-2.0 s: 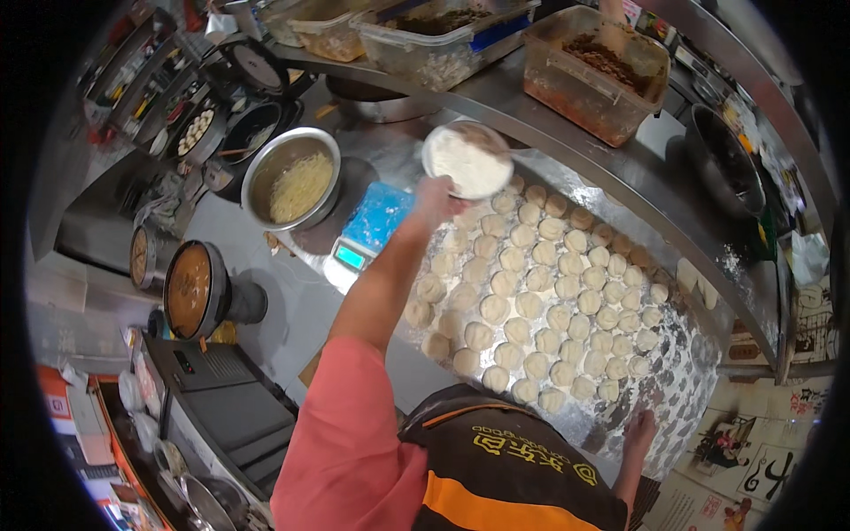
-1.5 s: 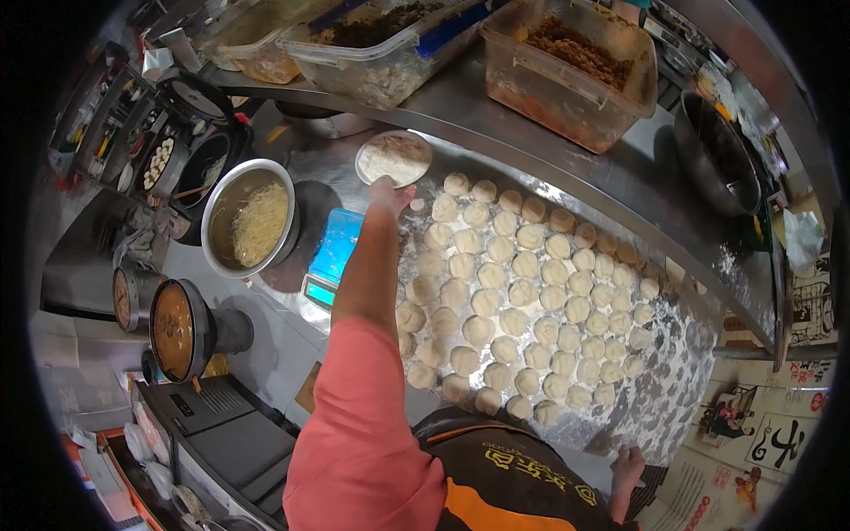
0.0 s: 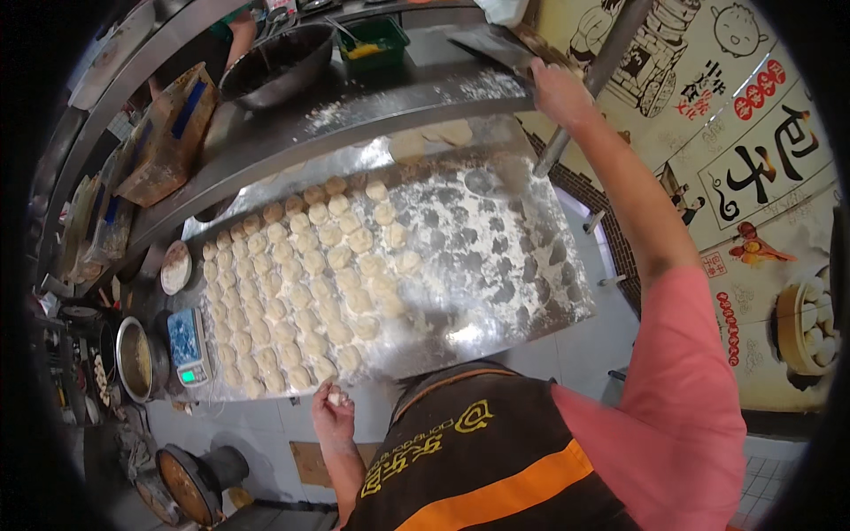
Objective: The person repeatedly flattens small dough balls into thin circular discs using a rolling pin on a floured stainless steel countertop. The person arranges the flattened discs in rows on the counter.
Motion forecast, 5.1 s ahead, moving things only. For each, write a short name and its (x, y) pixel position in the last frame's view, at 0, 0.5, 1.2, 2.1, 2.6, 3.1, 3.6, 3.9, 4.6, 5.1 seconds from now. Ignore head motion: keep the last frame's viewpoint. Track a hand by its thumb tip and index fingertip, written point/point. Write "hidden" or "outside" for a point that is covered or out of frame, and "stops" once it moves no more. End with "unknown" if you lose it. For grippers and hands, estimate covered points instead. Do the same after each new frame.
steel cleaver: (497, 56) (570, 233) (542, 294) (468, 340) (595, 283) (498, 262) (537, 233) (494, 245) (472, 222) (518, 173)
tiny dough scrap: (335, 397) (384, 355) (373, 375) (356, 397) (346, 401) (370, 377) (369, 403) (369, 395) (383, 400) (396, 410)
left hand: (324, 388)/(328, 382) (380, 341)/(377, 328) (370, 362)/(370, 351) (353, 385)/(355, 373) (341, 389)/(341, 378) (364, 365)/(362, 354) (362, 392)/(359, 384) (362, 382)/(358, 373) (377, 391)/(374, 381) (389, 404)/(385, 398)
right hand: (543, 90)/(541, 71) (585, 286)/(586, 277) (533, 322)/(538, 337) (471, 355)/(472, 361) (588, 299)/(586, 311) (511, 287)/(515, 301) (532, 246)/(536, 262) (513, 264)/(514, 272) (479, 231)/(488, 243) (521, 184)/(524, 198)

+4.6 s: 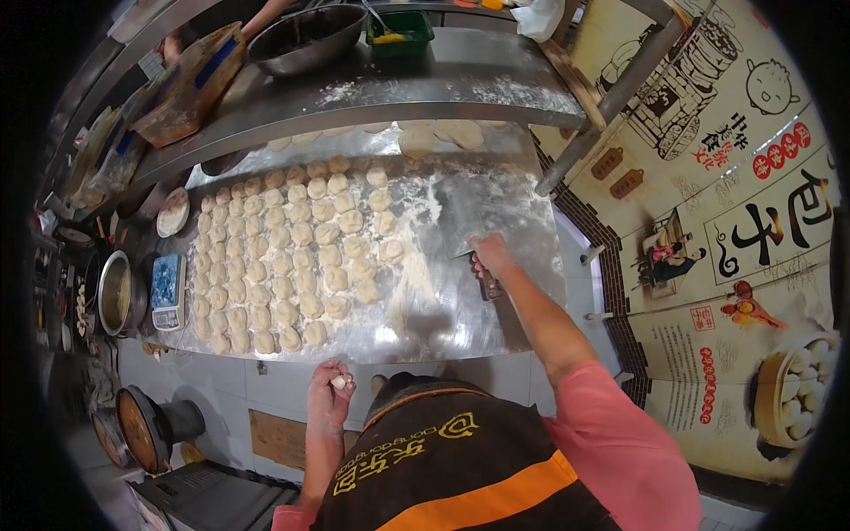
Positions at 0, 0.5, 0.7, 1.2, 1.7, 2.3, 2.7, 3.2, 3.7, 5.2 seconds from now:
steel cleaver: (465, 226) (523, 188) (487, 183) (431, 211) (475, 208) (468, 241) (537, 244) (542, 294) (445, 323) (415, 316)
tiny dough scrap: (339, 381) (350, 395) (352, 400) (359, 397) (366, 393) (372, 390) (364, 380) (341, 374) (328, 381) (316, 408)
left hand: (334, 371)/(334, 361) (344, 387)/(342, 380) (346, 390)/(344, 383) (354, 388)/(351, 380) (362, 385)/(359, 377) (368, 381)/(366, 371) (360, 372)/(360, 361) (338, 364)/(342, 355) (327, 371)/(332, 361) (312, 398)/(312, 388)
right hand: (470, 236)/(476, 250) (523, 199)/(524, 213) (489, 196)/(495, 212) (452, 228)/(463, 235) (485, 217)/(493, 227) (483, 261)/(493, 272) (537, 264)/(543, 278) (541, 324)/(544, 331) (449, 349)/(454, 359) (463, 331)/(459, 320)

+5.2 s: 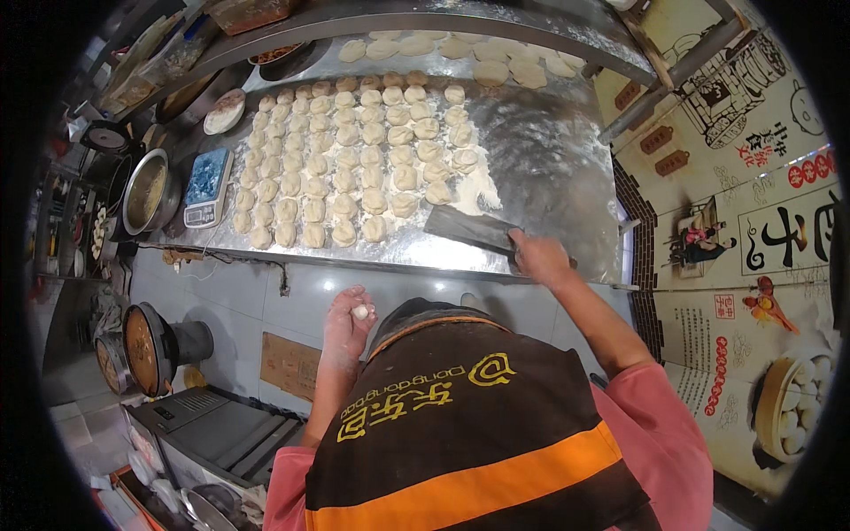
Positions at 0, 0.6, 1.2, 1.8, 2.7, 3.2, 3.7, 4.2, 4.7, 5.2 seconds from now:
steel cleaver: (475, 231) (447, 259) (464, 253) (604, 165) (543, 159) (538, 179) (499, 196) (493, 192) (516, 198) (611, 18)
tiny dough scrap: (360, 312) (367, 324) (376, 317) (416, 298) (421, 294) (416, 259) (425, 226) (436, 190) (407, 170) (384, 249)
left hand: (357, 300)/(359, 290) (363, 311)/(363, 302) (372, 304)/(374, 295) (414, 285)/(413, 278) (421, 279)/(415, 271) (419, 246)/(422, 239) (457, 181)/(454, 176) (434, 165)/(450, 169) (405, 149)/(408, 155) (387, 250)/(389, 239)
right hand: (521, 253)/(518, 241) (495, 266)/(490, 256) (502, 274)/(496, 263) (602, 197)/(608, 184) (549, 199)/(553, 188) (543, 219)/(546, 216) (509, 249)/(518, 243) (518, 248)/(518, 245) (549, 260)/(546, 252) (622, 69)/(618, 44)

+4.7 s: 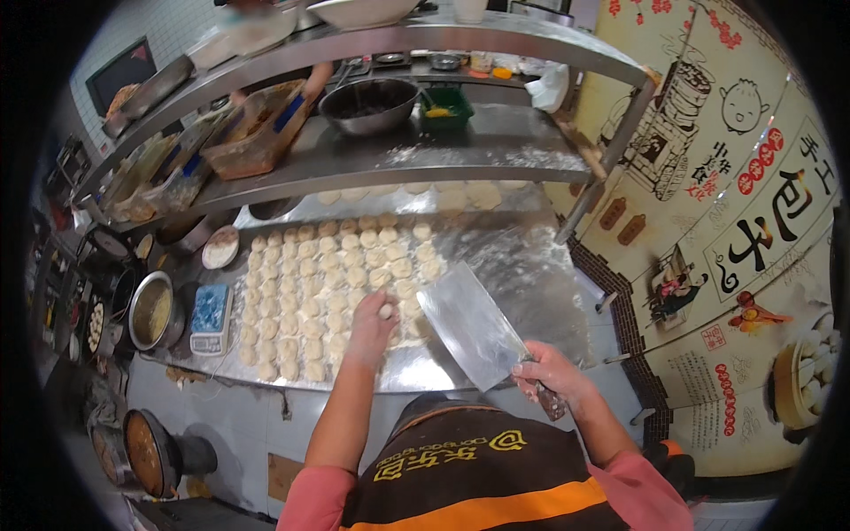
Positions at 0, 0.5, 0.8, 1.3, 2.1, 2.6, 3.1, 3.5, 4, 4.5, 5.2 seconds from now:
steel cleaver: (475, 329) (535, 138) (518, 125) (518, 136) stops
wooden rolling pin: (582, 145) (582, 145) (582, 145) (562, 130) (531, 297) (515, 328) (443, 343) (448, 367) (471, 396) (525, 345) (533, 341)
tiny dough scrap: (386, 311) (377, 380) (372, 403) (390, 409) (397, 384) hidden hidden hidden hidden hidden hidden
round piece of dough: hidden hidden hidden hidden hidden hidden hidden hidden hidden (329, 344) (413, 309)
left hand: (382, 293)/(386, 297) (379, 380)/(379, 370) (362, 398)/(370, 394) (380, 403)/(389, 399) (402, 387)/(397, 375) (345, 340)/(354, 352) (237, 285)/(235, 280) (245, 293)/(243, 289) (235, 287)/(231, 276) (332, 349)/(325, 336) (417, 312)/(410, 304)
right hand: (516, 369)/(513, 362) (555, 177)/(548, 154) (531, 148)/(527, 140) (568, 148)/(566, 132) (525, 328)/(525, 319) (520, 353)/(521, 343) (446, 374)/(451, 362) (437, 393)/(450, 382) (476, 419)/(487, 410) (536, 349)/(532, 340) (532, 352)/(528, 336)

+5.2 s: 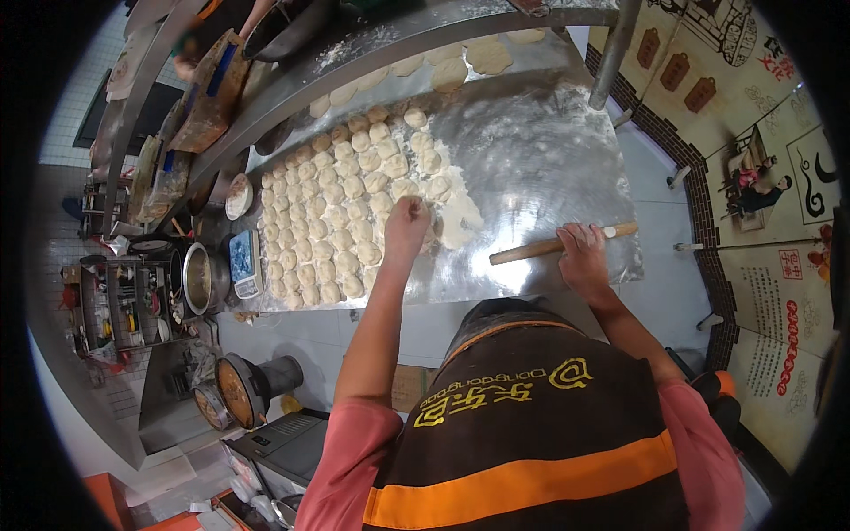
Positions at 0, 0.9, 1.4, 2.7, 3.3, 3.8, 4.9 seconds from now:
wooden rolling pin: (563, 243) (569, 245) (571, 243) (565, 252) (544, 254) (535, 258) (535, 243)
round piece of dough: (421, 208) (473, 229) (463, 233) hidden hidden (495, 248) hidden
left hand: (425, 212)/(418, 203) (468, 247)/(468, 225) (461, 246)/(453, 228) (503, 215)/(496, 189) (494, 260)/(490, 240) (489, 246)/(484, 238) (499, 232)/(492, 232)
right hand: (568, 252)/(562, 232) (576, 256)/(571, 232) (577, 253)/(576, 229) (561, 267)/(558, 242) (537, 267)/(531, 241) (521, 270)/(529, 241) (516, 233)/(519, 210)

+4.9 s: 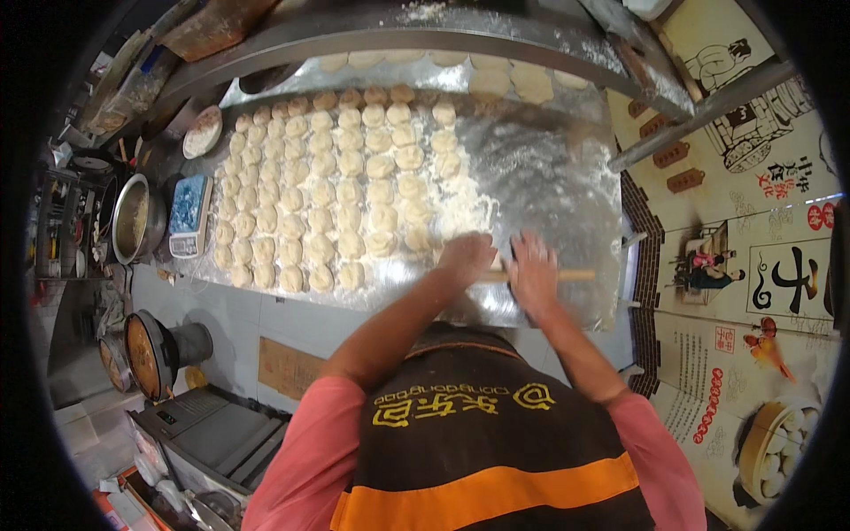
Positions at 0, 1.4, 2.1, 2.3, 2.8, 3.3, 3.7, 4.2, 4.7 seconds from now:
wooden rolling pin: (525, 276) (530, 263) (529, 281) (527, 290) (526, 292) (524, 294) (519, 302) (522, 292) (524, 285)
round piece of dough: hidden (498, 243) (494, 259) (496, 267) (495, 271) (492, 268) stops
right hand: (508, 262)/(517, 240) (510, 233)/(523, 214) (506, 271)/(517, 247) (505, 287)/(519, 264) (503, 294)/(518, 270) (502, 293)/(514, 270) (500, 308)/(510, 283) (496, 290)/(508, 266) (497, 278)/(509, 255)

